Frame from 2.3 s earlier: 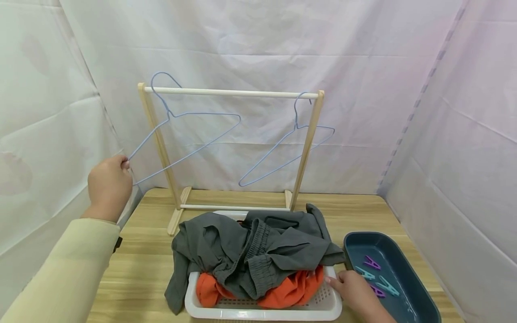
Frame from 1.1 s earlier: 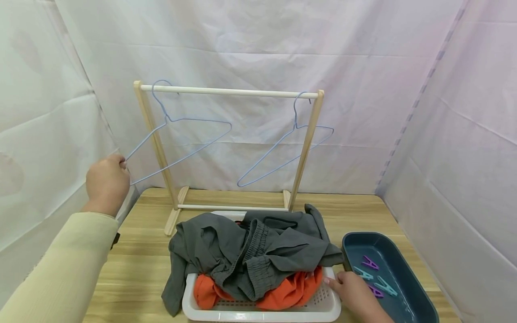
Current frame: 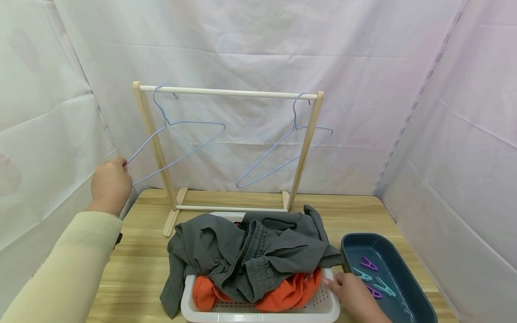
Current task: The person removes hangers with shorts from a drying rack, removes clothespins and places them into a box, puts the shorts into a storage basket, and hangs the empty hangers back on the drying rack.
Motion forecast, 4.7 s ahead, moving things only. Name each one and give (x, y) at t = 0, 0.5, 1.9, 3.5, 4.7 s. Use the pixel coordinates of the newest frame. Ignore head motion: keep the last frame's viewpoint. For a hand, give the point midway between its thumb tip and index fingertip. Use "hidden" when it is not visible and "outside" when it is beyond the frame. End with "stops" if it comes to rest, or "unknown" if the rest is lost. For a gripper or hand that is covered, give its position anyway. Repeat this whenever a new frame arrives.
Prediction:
left hand: (121, 165) (119, 165) (115, 173) (173, 226) (183, 236)
right hand: (328, 290) (328, 291) (326, 290) (334, 237) (318, 234)

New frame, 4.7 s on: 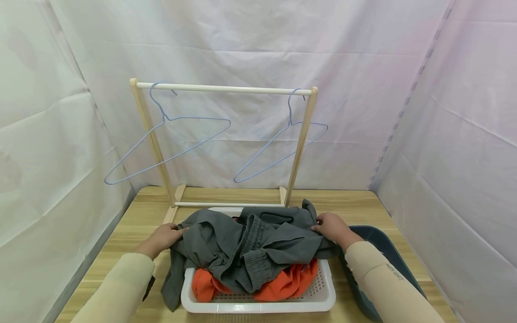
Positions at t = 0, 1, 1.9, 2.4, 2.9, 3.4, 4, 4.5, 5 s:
left hand: (182, 231) (181, 241) (187, 216) (215, 206) (245, 234) (254, 265) (259, 282) (261, 283) (262, 291)
right hand: (314, 227) (320, 227) (313, 222) (295, 225) (277, 244) (268, 263) (276, 278) (277, 277) (280, 282)

